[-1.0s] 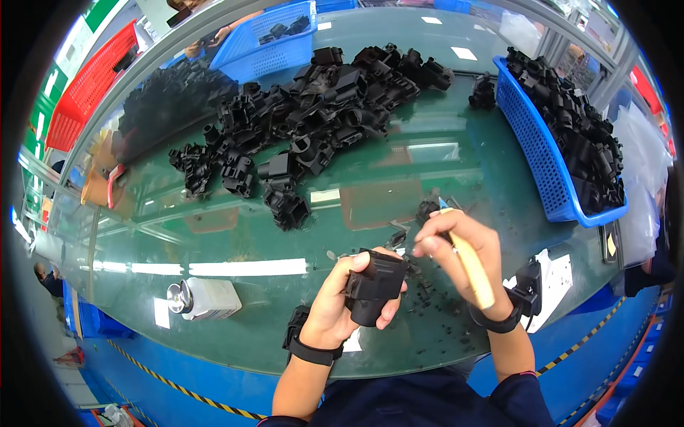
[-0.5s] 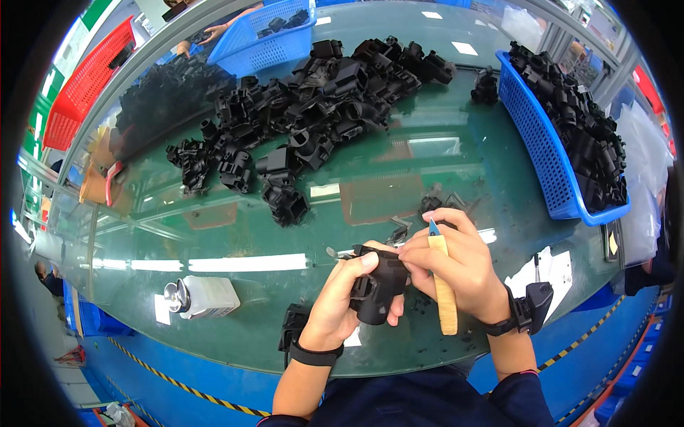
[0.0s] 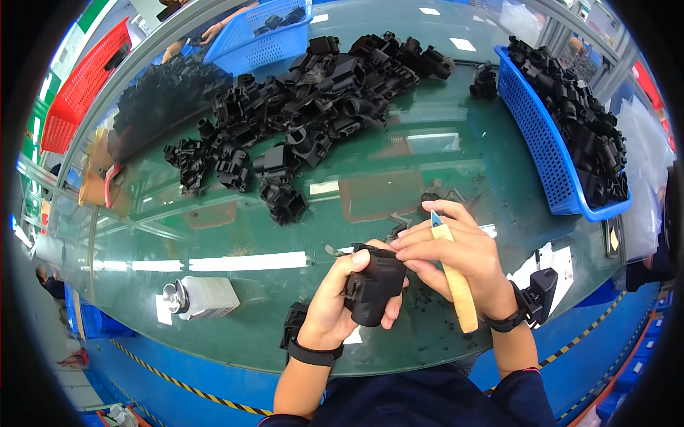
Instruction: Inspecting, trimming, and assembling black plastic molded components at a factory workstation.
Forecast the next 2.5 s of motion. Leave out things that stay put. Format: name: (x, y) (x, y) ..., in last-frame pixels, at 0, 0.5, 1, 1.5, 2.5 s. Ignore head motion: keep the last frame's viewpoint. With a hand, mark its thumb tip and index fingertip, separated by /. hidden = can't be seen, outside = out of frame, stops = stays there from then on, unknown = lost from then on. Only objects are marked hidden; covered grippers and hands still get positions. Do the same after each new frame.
black plastic molded housing: (375, 286) (379, 287) (381, 287) (382, 289) (370, 250)
yellow-handled trimming knife: (454, 273) (464, 269) (449, 276) (457, 277) (458, 256)
left hand: (356, 248)/(396, 257) (359, 248)/(400, 260) (375, 255)/(403, 261) (376, 256)/(400, 262) (370, 255)/(345, 219)
right hand: (410, 260)/(409, 254) (414, 256)/(415, 249) (413, 259)/(412, 253) (408, 268)/(407, 262) (412, 243)/(415, 229)

